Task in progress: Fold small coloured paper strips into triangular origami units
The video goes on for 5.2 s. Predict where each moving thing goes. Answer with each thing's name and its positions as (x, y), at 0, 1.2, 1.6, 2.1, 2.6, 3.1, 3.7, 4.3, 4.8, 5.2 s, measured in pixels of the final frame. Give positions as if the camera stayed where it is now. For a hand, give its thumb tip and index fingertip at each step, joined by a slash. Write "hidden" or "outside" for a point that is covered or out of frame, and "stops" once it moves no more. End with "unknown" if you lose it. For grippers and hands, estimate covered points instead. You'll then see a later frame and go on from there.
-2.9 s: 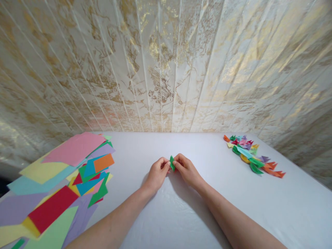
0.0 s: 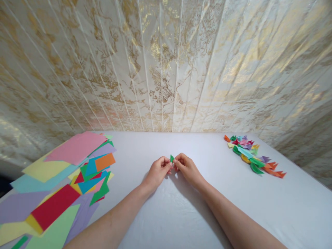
small green folded paper: (172, 160) (171, 161) (171, 161) (173, 164) (175, 168) (173, 165) (172, 162) stops
left hand: (174, 163)/(172, 165) (172, 164)/(172, 165) (171, 162)/(169, 166) (172, 166)/(172, 169) (174, 171)/(172, 174) (174, 164)/(170, 170) (169, 163)/(170, 162) (167, 160)/(167, 159) (169, 160)/(166, 162) (168, 163)/(171, 160)
right hand: (173, 160)/(176, 162) (173, 165)/(176, 168) (172, 163)/(173, 167) (173, 164)/(175, 166) (174, 163)/(178, 169) (173, 162)/(175, 167) (175, 163)/(173, 157) (174, 163)/(173, 164) stops

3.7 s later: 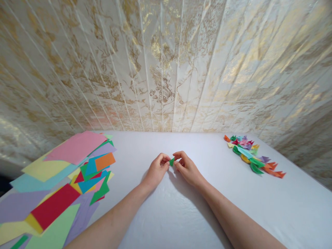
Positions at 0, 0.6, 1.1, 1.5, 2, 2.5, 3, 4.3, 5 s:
right hand: (176, 162)/(173, 157) (174, 163)/(173, 164) (172, 165)/(171, 164) (174, 163)/(172, 162) (174, 163)/(174, 162) (173, 162)/(173, 162) (173, 162)/(175, 164) (173, 163)/(175, 164) (173, 163)/(174, 162)

